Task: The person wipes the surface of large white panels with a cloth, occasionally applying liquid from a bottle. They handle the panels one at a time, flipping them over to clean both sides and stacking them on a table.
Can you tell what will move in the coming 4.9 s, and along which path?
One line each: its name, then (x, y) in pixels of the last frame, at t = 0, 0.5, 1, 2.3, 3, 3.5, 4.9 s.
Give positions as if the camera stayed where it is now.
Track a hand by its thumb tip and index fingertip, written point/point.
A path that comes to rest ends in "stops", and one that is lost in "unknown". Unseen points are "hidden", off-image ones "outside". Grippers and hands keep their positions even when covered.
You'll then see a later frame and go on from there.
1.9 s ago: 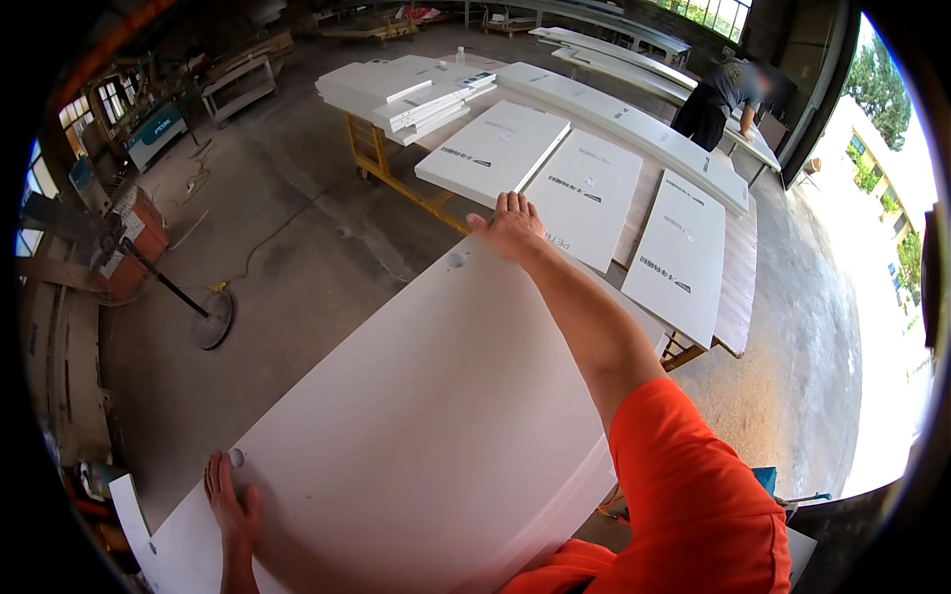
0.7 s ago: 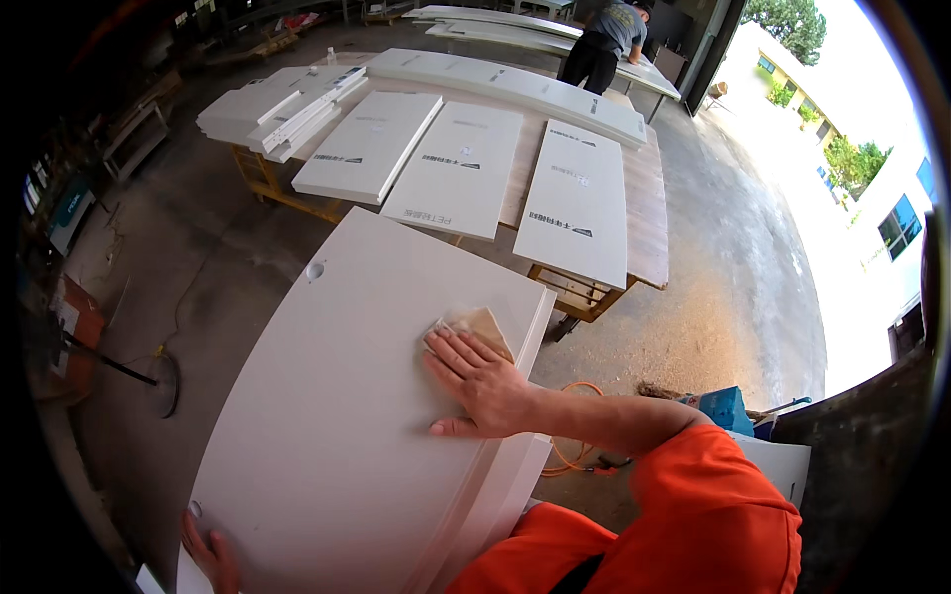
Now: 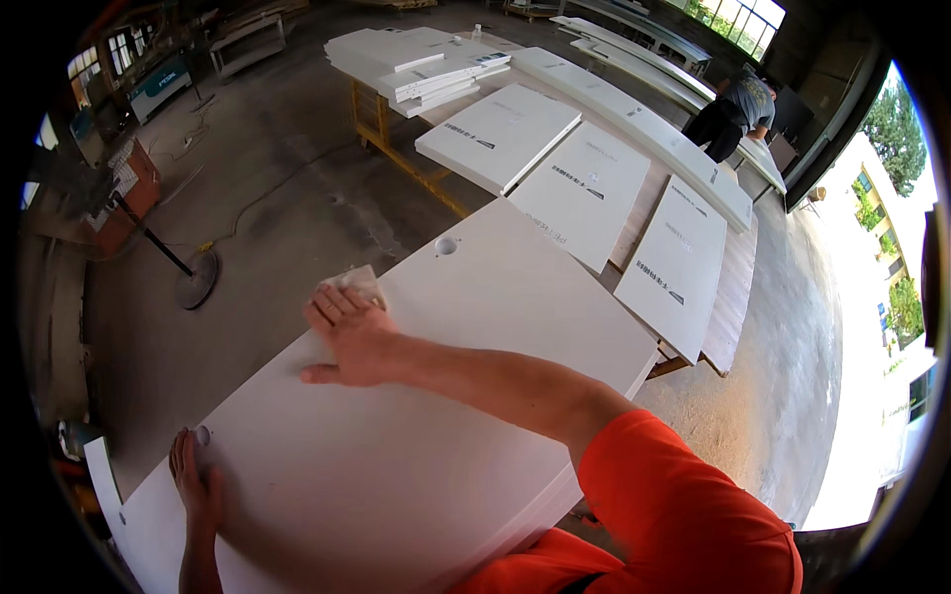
large white panel with printed film on one side: (334, 490) (300, 519) (288, 561) (305, 546) (270, 584) (296, 513) outside
off-white wiping cloth: (354, 291) (329, 419) (323, 540) (607, 425) (509, 507) (513, 502) (521, 491)
left hand: (213, 470)/(190, 435) (239, 456)/(200, 425) outside/(317, 592) (237, 438)/(208, 424) (174, 576)/(158, 575) (219, 578)/(190, 554) unknown
right hand: (307, 373)/(309, 302) (550, 282)/(579, 245) (354, 587)/(326, 535) (569, 482)/(587, 422) (514, 548)/(479, 516) (523, 525)/(488, 503) (524, 512)/(495, 502)

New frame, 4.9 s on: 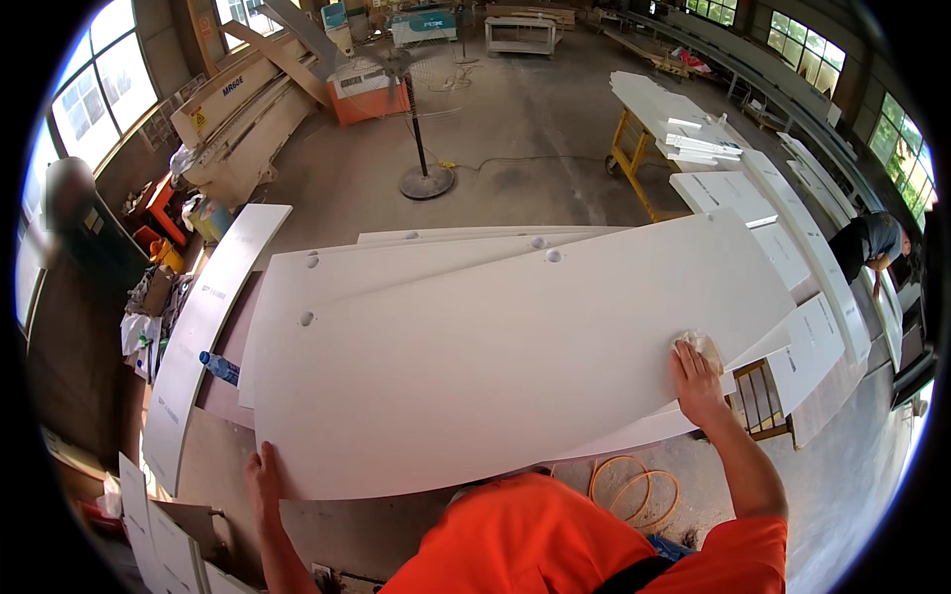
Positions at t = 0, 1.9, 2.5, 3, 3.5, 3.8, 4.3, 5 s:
large white panel with printed film on one side: (542, 361) (583, 330) (590, 348) (577, 353) (564, 325) (560, 329) (532, 316) (532, 316)
off-white wiping cloth: (695, 352) (716, 339) (760, 258) (801, 356) (788, 343) (767, 348) (646, 373) (275, 367)
left hand: (263, 444)/(270, 467) (587, 253)/(575, 239) (594, 281)/(594, 245) (592, 274)/(592, 240) (588, 255)/(586, 228) (585, 256)/(582, 229) (523, 446)/(510, 417) (318, 477)/(296, 463)
right hand: (683, 380)/(677, 353) (684, 365)/(696, 335) (745, 252)/(752, 251) (795, 354)/(805, 351) (773, 350)/(782, 339) (735, 367)/(750, 347) (617, 399)/(632, 361) (271, 398)/(263, 368)

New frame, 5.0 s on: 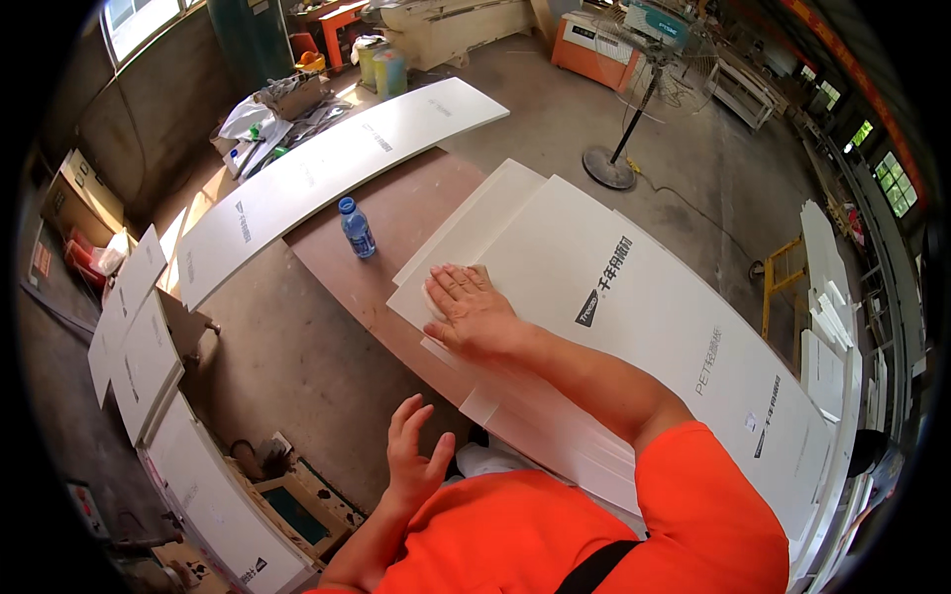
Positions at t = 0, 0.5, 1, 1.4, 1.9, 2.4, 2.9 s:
large white panel with printed film on one side: (687, 379) (687, 379) (685, 438) (676, 454) (619, 420) (479, 297) (245, 201)
off-white wiping cloth: (462, 284) (574, 198) (658, 318) hidden hidden hidden hidden
left hand: (449, 437)/(430, 410) (448, 375)/(431, 339) (422, 377)/(436, 380) (428, 387)/(436, 390) (356, 258)/(353, 273) (187, 291)/(197, 301) (115, 365)/(117, 369)
right hand: (437, 316)/(441, 273) (561, 197)/(580, 183) (647, 328)/(658, 311) (711, 523)/(721, 520) (682, 540)/(677, 525) (639, 417)/(633, 393) (311, 187)/(318, 190)

